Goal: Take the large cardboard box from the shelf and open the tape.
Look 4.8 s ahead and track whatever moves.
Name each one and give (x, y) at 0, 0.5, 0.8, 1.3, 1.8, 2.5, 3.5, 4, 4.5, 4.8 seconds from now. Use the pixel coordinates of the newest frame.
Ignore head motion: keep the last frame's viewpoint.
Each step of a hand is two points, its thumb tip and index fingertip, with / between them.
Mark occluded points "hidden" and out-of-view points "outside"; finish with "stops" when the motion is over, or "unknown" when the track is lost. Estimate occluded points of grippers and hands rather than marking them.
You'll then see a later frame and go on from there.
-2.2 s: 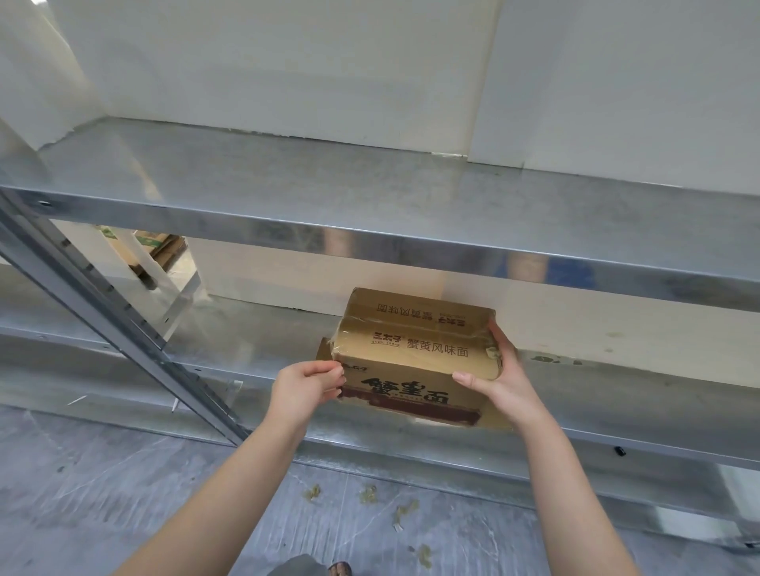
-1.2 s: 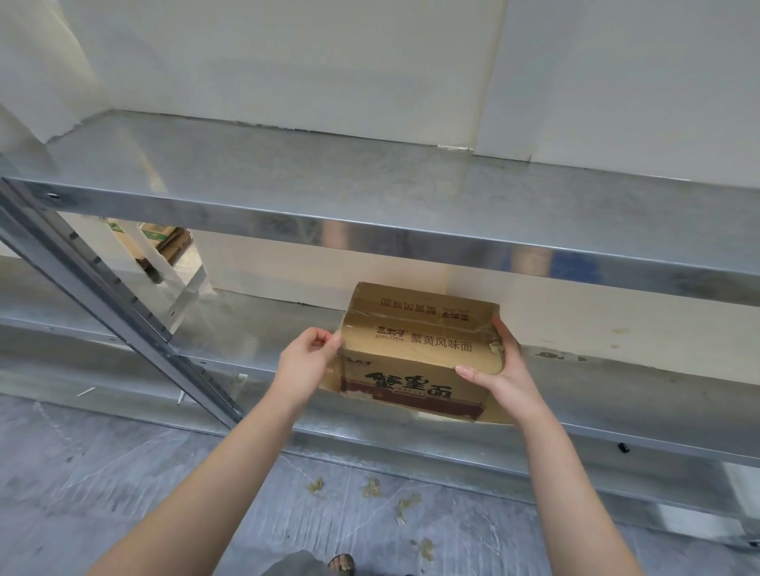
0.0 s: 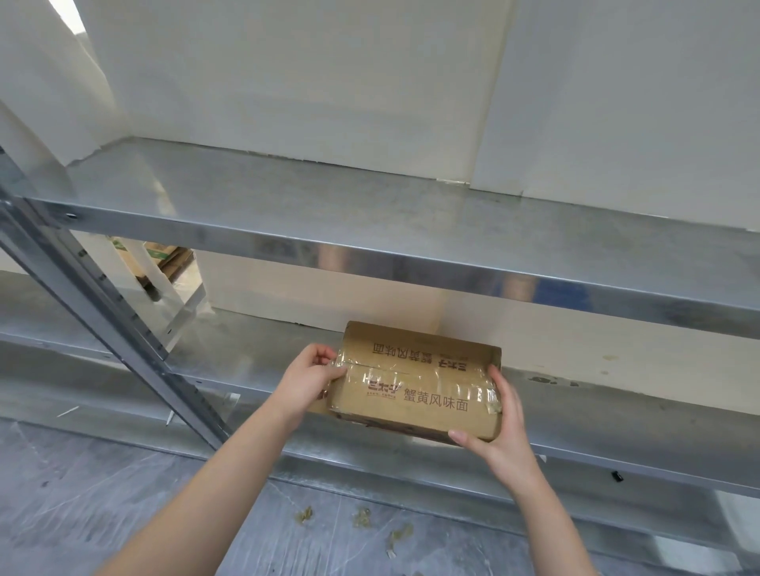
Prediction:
brown printed cardboard box: (416, 381) (419, 392) (418, 408) (425, 402) (422, 409) (423, 410) (415, 407) (421, 393) stops
clear packing tape: (413, 374) (418, 389) (418, 409) (423, 413) (421, 429) (422, 427) (415, 412) (421, 394) stops
left hand: (346, 367)/(339, 359) (341, 372)/(334, 374) (339, 370)/(338, 374) (350, 369)/(350, 349) (355, 378)/(355, 359) (367, 360)/(378, 360) (365, 347)/(370, 352) (323, 325)/(332, 330) (361, 331)/(367, 334) (371, 332)/(376, 333)
right hand: (444, 433)/(488, 366) (448, 431)/(499, 364) (451, 446)/(515, 372) (472, 436)/(520, 370) (467, 445)/(504, 387) (467, 440)/(508, 385) (462, 421)/(499, 363) (469, 405)/(508, 354) stops

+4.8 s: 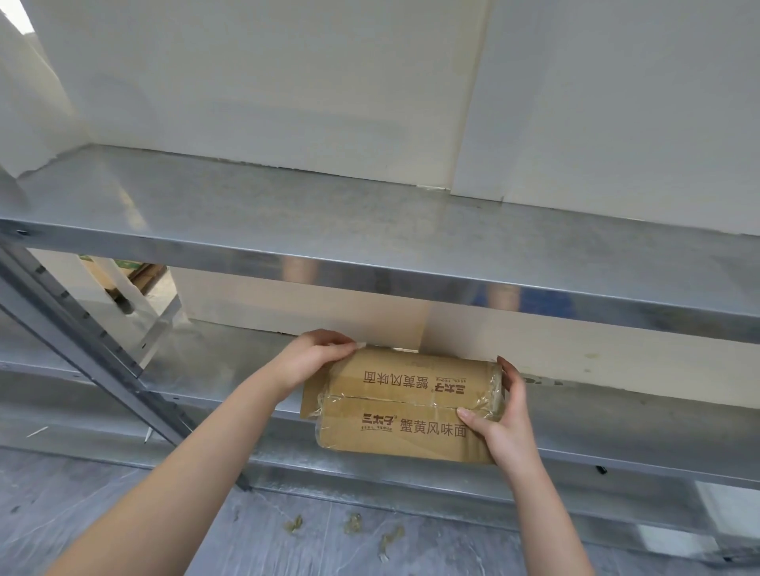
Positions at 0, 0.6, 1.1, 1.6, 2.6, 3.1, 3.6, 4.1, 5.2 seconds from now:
brown printed cardboard box: (407, 404) (409, 391) (409, 390) (412, 390) (403, 391) stops
clear packing tape: (407, 404) (409, 389) (407, 385) (410, 384) (401, 363) (404, 364) (401, 364) stops
left hand: (355, 343)/(360, 343) (336, 327)/(335, 329) (327, 362)/(328, 358) (332, 367)/(329, 369) (322, 365)/(316, 390) (322, 364)/(329, 353) (317, 364)/(322, 364) (322, 367)/(319, 359) (326, 376)/(318, 385)
right hand: (455, 414)/(494, 361) (457, 398)/(497, 344) (457, 395)/(492, 343) (456, 393)/(488, 347) (449, 400)/(470, 349) (438, 419)/(477, 357) (443, 412)/(473, 359) (439, 409)/(473, 355) (439, 404)/(475, 354)

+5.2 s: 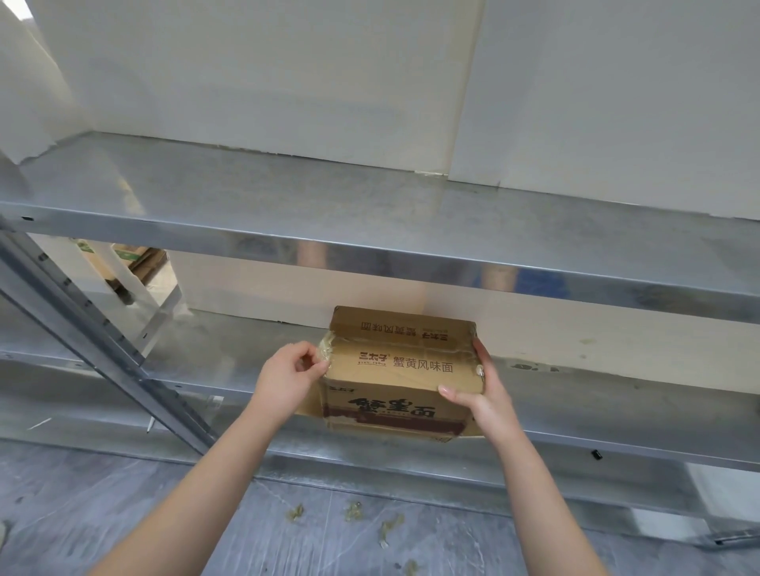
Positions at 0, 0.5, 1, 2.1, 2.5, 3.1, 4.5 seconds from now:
clear packing tape: (395, 347) (394, 343) (393, 343) (392, 341) (373, 338) (321, 337) (344, 344)
left hand: (326, 360)/(319, 369) (323, 359)/(312, 365) (327, 364)/(313, 380) (341, 354)/(329, 320) (345, 368)/(336, 303) (347, 366)/(344, 303) (343, 351)/(351, 311)
right hand: (437, 387)/(472, 339) (434, 384)/(470, 337) (434, 384)/(470, 338) (443, 380)/(470, 335) (404, 350)/(415, 317) (319, 340)/(326, 325) (352, 334)/(353, 339)

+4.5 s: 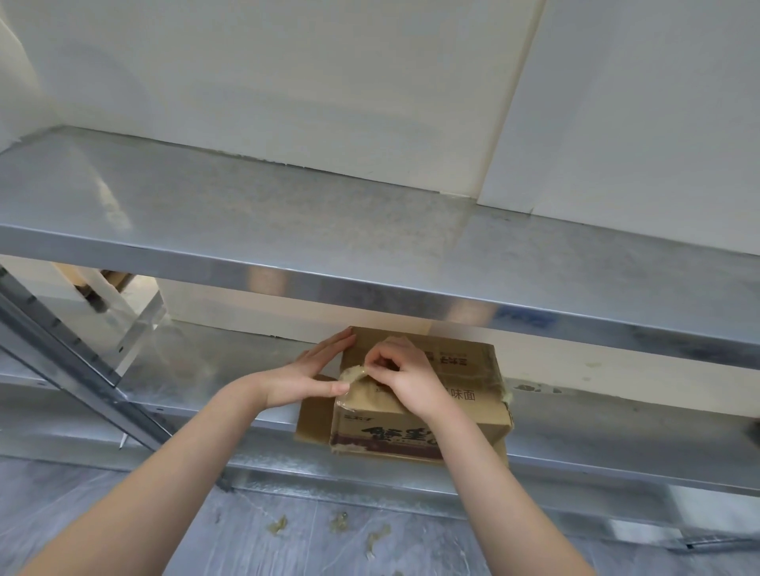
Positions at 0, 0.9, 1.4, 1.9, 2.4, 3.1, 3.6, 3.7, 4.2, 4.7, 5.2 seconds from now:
clear packing tape: (354, 376) (351, 387) (374, 397) (391, 388) (371, 392) (362, 391) (357, 392) (362, 388) (378, 393) (388, 393) (416, 383)
left hand: (353, 385)/(359, 337) (357, 374)/(365, 337) (356, 369)/(364, 335) (363, 370)/(369, 335) (361, 368)/(371, 335) (361, 370)/(369, 337) (360, 368)/(369, 336) (361, 368)/(369, 336) (361, 367)/(371, 333) stops
right hand: (362, 365)/(364, 371) (355, 377)/(355, 366) (376, 378)/(372, 386) (402, 377)/(399, 381) (397, 380)/(386, 384) (354, 405)/(367, 386) (355, 402)/(363, 385) (360, 396)/(363, 372) (391, 386)/(393, 386) (399, 391)/(402, 396) (430, 387)/(435, 392)

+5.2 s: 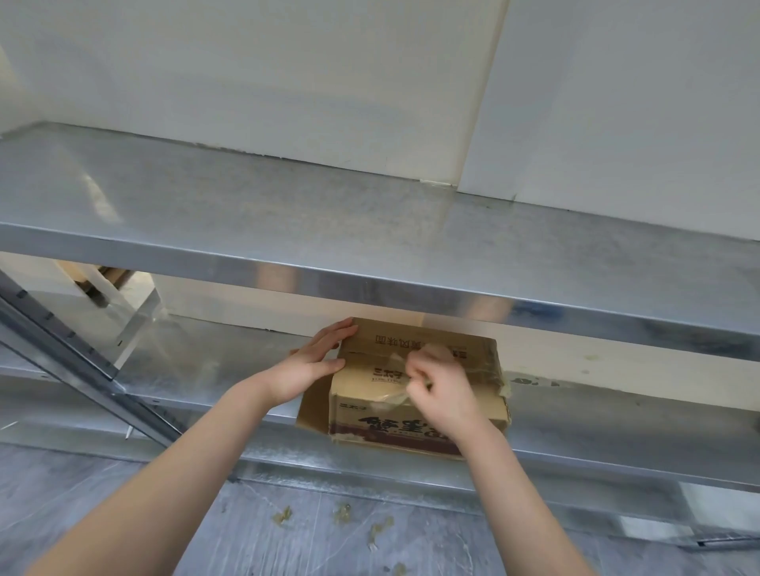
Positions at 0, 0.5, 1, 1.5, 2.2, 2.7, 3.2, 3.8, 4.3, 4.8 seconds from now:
clear packing tape: (400, 375) (392, 343) (395, 351) (391, 365) (417, 354) (411, 353) (476, 362) (422, 359) (419, 366) (484, 373)
left hand: (348, 359)/(361, 327) (352, 360)/(361, 328) (350, 360)/(359, 327) (349, 358)/(359, 325) (366, 381)/(363, 326) stops
right hand: (413, 379)/(420, 385) (394, 342)/(407, 353) (403, 358)/(403, 351) (408, 363)/(405, 362) (428, 359)/(430, 355) (417, 368)/(417, 363) (475, 373)/(472, 372) (429, 360)/(424, 348) (430, 369)/(430, 355) (480, 369)/(483, 375)

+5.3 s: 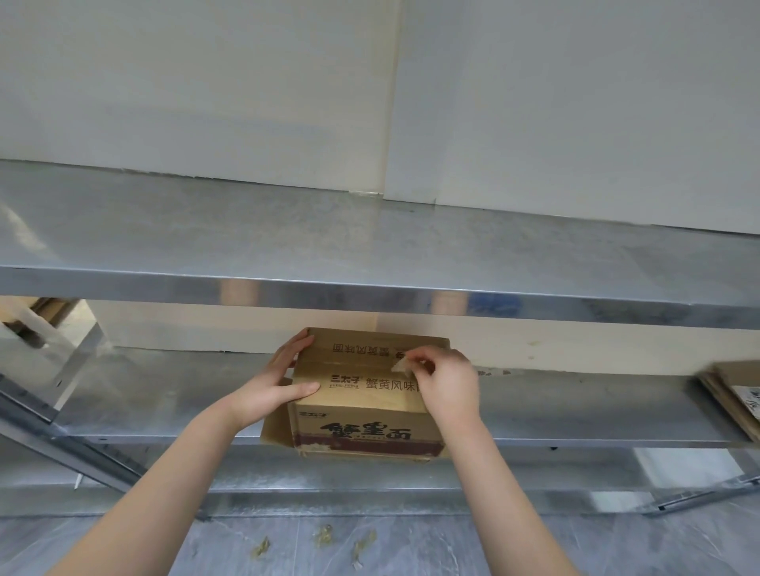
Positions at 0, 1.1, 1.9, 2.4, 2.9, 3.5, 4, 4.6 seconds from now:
clear packing tape: (404, 365) (441, 368) (452, 370) (452, 375) (455, 369) (453, 358) (457, 364) (457, 342)
right hand: (411, 360)/(406, 357) (458, 371)/(454, 367) (440, 379)/(447, 362) (450, 393)/(454, 363) (460, 383)/(466, 372) (471, 352)/(461, 352) (453, 366)/(462, 353) (458, 340)/(458, 335)

